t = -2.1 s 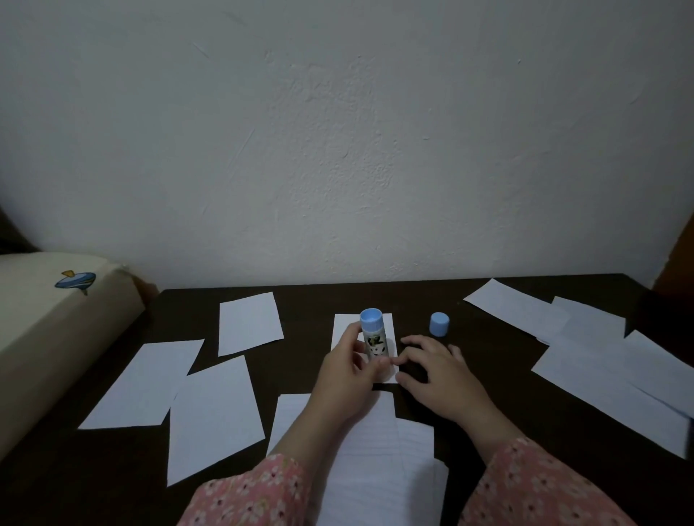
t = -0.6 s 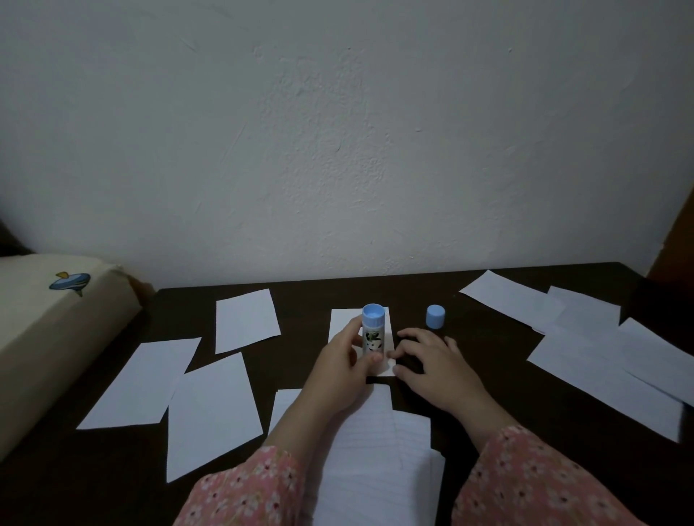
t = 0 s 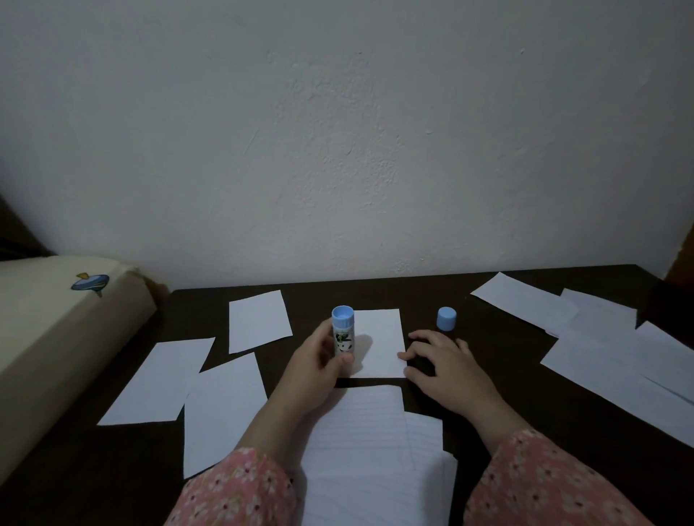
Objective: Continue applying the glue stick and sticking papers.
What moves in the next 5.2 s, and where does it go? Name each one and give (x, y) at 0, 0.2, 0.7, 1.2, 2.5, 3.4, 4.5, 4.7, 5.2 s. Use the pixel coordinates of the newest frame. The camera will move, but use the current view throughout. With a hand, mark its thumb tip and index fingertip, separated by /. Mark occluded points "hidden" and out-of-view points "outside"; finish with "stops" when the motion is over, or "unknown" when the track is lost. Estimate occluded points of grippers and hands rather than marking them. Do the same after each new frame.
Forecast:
glue stick: (344, 334) (322, 331) (331, 291) (388, 282) (353, 286) (286, 315) (299, 319) (296, 325) (296, 325)
plain white paper piece: (372, 344) (370, 343) (381, 336) (401, 329) (391, 331) (371, 339) (378, 343) (394, 346) (445, 357)
left hand: (348, 351)/(343, 315) (334, 338)/(326, 316) (345, 294)/(333, 277) (402, 291)/(393, 273) (364, 294)/(356, 273) (272, 311)/(285, 316) (335, 327)/(321, 315) (377, 356)/(365, 337) (401, 366)/(388, 354)
right hand: (404, 364)/(398, 356) (403, 364)/(398, 358) (403, 341)/(403, 319) (400, 340)/(404, 308) (397, 342)/(402, 313) (404, 344)/(403, 317) (397, 349)/(406, 324) (403, 356)/(418, 334) (563, 354)/(578, 338)

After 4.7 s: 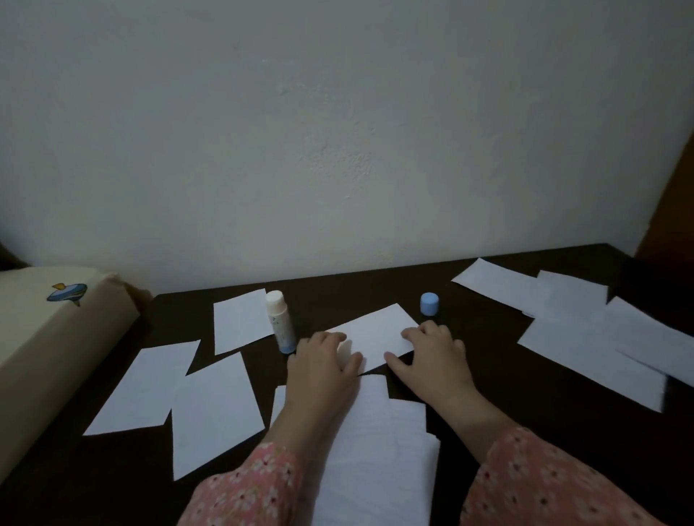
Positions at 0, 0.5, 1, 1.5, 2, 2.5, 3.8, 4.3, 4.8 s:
plain white paper piece: (372, 336) (422, 343) (422, 346) (423, 345) (403, 341) (373, 349) (373, 349) hidden hidden
lined white paper piece: (651, 338) (651, 338) (597, 340) (581, 337) (503, 296) (384, 299) (377, 334) stops
left hand: (360, 346)/(347, 329) (384, 355)/(372, 344) (384, 355)/(365, 333) (385, 358)/(366, 333) (372, 353)/(359, 334) (353, 316)/(346, 304) (337, 336)/(338, 326) (340, 335)/(338, 320) (377, 333)/(369, 309)
right hand: (386, 345)/(400, 323) (536, 332)/(550, 316) (534, 345)/(546, 329) (567, 339)/(592, 330) (519, 313)/(527, 281) (385, 311)/(384, 281) (412, 326)/(411, 314) (408, 330)/(412, 310) (380, 334)/(374, 309)

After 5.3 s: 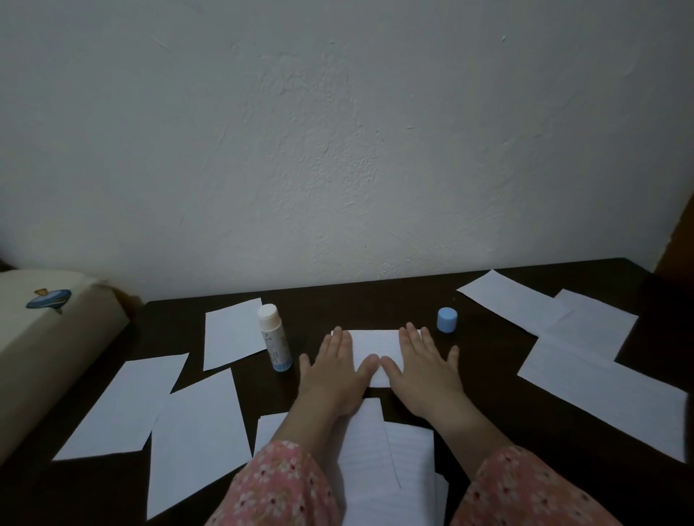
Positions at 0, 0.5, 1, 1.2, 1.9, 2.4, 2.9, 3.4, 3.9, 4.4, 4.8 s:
glue stick: (275, 337) (275, 337) (275, 337) (275, 337) (272, 334) (207, 365) (191, 395) (199, 402) (150, 394) (158, 394) (190, 375)
lined white paper piece: (376, 356) (377, 358) (379, 366) (379, 367) (375, 369) (358, 338) (325, 446) (326, 469) (350, 478) stops
plain white paper piece: (197, 437) (197, 437) (197, 437) (197, 437) (197, 437) (219, 445) (214, 439) (218, 446) (202, 444) (217, 409) (284, 376)
left hand: (375, 352)/(348, 326) (367, 365)/(347, 330) (356, 381)/(344, 340) (355, 378)/(338, 338) (289, 338)/(273, 333) (228, 381)/(200, 374) (228, 426)/(181, 409) (232, 432)/(191, 410) (174, 409)/(142, 402) (177, 411)/(145, 406) (202, 389)/(178, 384)
right hand: (381, 353)/(400, 322) (389, 365)/(408, 327) (412, 373)/(411, 331) (406, 378)/(410, 333) (389, 366)/(420, 331) (379, 340)/(394, 320) (348, 437)/(366, 378) (359, 459)/(381, 396) (248, 413)/(249, 375) (244, 398)/(269, 374) (313, 365)/(335, 365)

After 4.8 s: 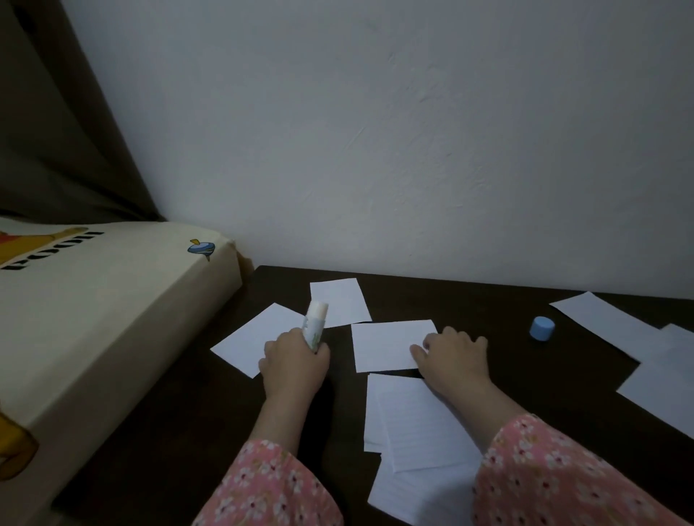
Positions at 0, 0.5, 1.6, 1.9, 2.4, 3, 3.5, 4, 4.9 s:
glue stick: (313, 328) (414, 354) (445, 329) (458, 338) (470, 341) (436, 329) (393, 320) (344, 307) (467, 307)
plain white paper piece: (393, 345) (428, 342) (447, 357) (424, 344) (419, 341) (439, 349) (431, 347) (429, 347) (435, 353)
left hand: (323, 341)/(301, 333) (425, 391)/(409, 361) (449, 312)/(427, 304) (471, 348)/(463, 312) (478, 356)/(479, 311) (445, 345)/(442, 295) (405, 333)/(393, 290) (356, 303)/(335, 298) (476, 323)/(472, 299)
right hand: (413, 342)/(429, 348) (457, 355)/(454, 343) (474, 372)/(464, 354) (473, 367)/(462, 355) (472, 368)/(465, 361) (473, 370)/(461, 356) (472, 369)/(461, 354) (474, 366)/(462, 354) (469, 371)/(462, 355)

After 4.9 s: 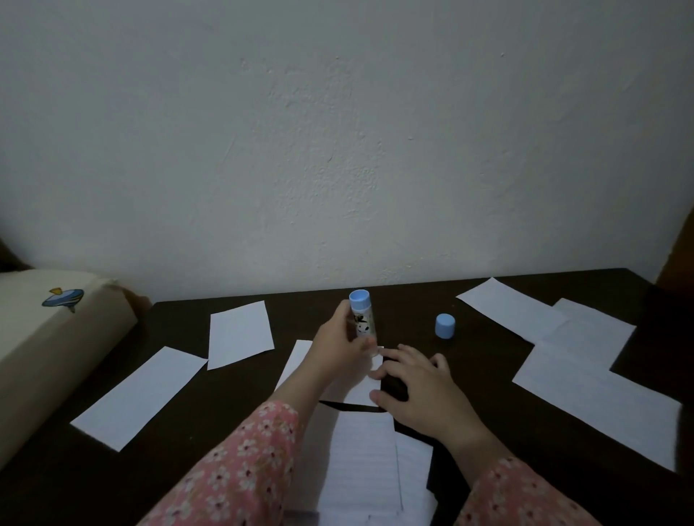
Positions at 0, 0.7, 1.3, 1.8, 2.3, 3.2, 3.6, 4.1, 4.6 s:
glue stick: (363, 318) (339, 316) (292, 316) (298, 348) (288, 344) (348, 330) (365, 340) (340, 343) (320, 341)
plain white paper piece: (336, 374) (343, 374) (331, 372) (341, 361) (353, 338) (366, 353) (366, 353) (362, 354) (358, 353)
left hand: (374, 334)/(368, 308) (348, 335)/(344, 301) (300, 331)/(289, 302) (312, 349)/(311, 343) (307, 345)/(299, 340) (363, 340)/(351, 314) (376, 361)/(369, 328) (353, 364)/(348, 325) (331, 359)/(329, 322)
right hand: (369, 389)/(365, 370) (369, 387)/(365, 371) (369, 388)/(366, 372) (372, 376)/(368, 341) (375, 373)/(377, 342) (388, 372)/(376, 348) (384, 378)/(373, 356) stops

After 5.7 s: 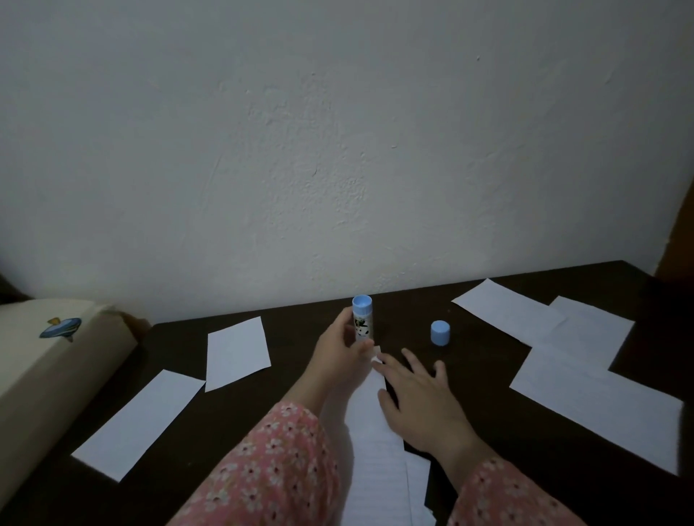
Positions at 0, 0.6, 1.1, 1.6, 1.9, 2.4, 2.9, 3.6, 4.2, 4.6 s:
glue stick: (363, 321) (323, 324) (258, 338) (249, 366) (257, 369) stops
plain white paper piece: (360, 393) (346, 391) (341, 394) (329, 375) (332, 369) (352, 380) (363, 399) stops
lined white paper piece: (600, 407) (600, 407) (600, 407) (600, 407) (600, 407) (600, 407) (611, 410) (436, 332) (346, 353) (361, 363)
left hand: (371, 338)/(369, 313) (332, 341)/(325, 310) (252, 330)/(259, 318) (261, 365)/(248, 357) (272, 373)/(248, 359) (361, 441)/(346, 411) (387, 464)/(368, 427) (381, 448)/(367, 428) (326, 354)/(333, 350) (322, 361)/(313, 350)
right hand: (377, 385)/(369, 352) (378, 384)/(370, 351) (378, 380)/(374, 351) (379, 385)/(370, 356) (380, 384)/(368, 360) (384, 390)/(377, 372) (527, 388)/(556, 357) (441, 354)/(455, 328) (366, 369)/(395, 321) (404, 355)/(409, 331)

